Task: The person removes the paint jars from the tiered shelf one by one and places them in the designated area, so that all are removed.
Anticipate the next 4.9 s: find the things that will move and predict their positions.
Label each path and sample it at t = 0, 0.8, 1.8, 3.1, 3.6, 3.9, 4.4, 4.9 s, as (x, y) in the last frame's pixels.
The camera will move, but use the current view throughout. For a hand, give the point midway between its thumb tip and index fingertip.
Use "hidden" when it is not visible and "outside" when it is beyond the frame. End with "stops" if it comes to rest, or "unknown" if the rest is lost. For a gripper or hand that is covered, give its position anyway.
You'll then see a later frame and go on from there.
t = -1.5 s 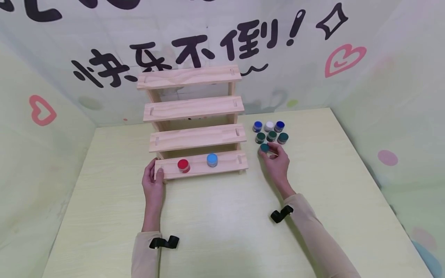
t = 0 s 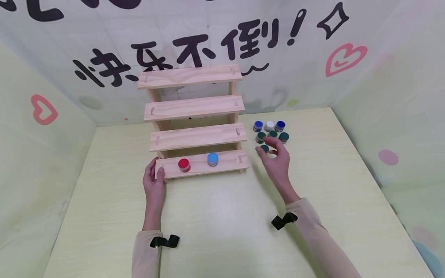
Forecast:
light blue-lidded paint jar: (213, 159) (213, 159) (213, 159) (217, 157) (224, 150) (231, 147) (246, 142) (261, 138)
right hand: (262, 143) (241, 150) (214, 159) (216, 155) (225, 149) (232, 146) (247, 140) (264, 137)

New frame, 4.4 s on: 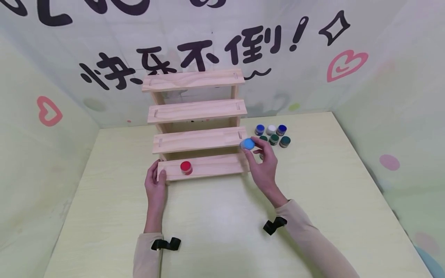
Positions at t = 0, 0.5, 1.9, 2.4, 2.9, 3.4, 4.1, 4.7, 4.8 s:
light blue-lidded paint jar: (248, 145) (264, 142) (278, 153) stops
right hand: (249, 144) (266, 141) (280, 150) (281, 149) (273, 144) (248, 145) (211, 153) (192, 163) (190, 164)

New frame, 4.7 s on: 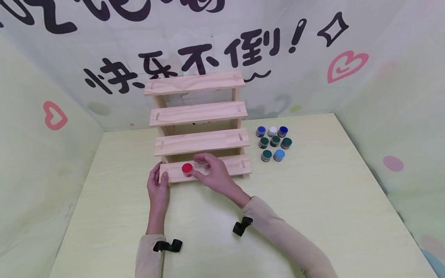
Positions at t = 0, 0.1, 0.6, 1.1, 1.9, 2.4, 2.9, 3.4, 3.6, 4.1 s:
red-lidded paint jar: (188, 170) (188, 170) (188, 169) (193, 168) (211, 155) (230, 146) (252, 138) (282, 133) (291, 132) (299, 138)
right hand: (193, 165) (191, 166) (186, 170) (191, 169) (209, 154) (229, 145) (253, 138) (284, 131) (292, 131) (302, 136)

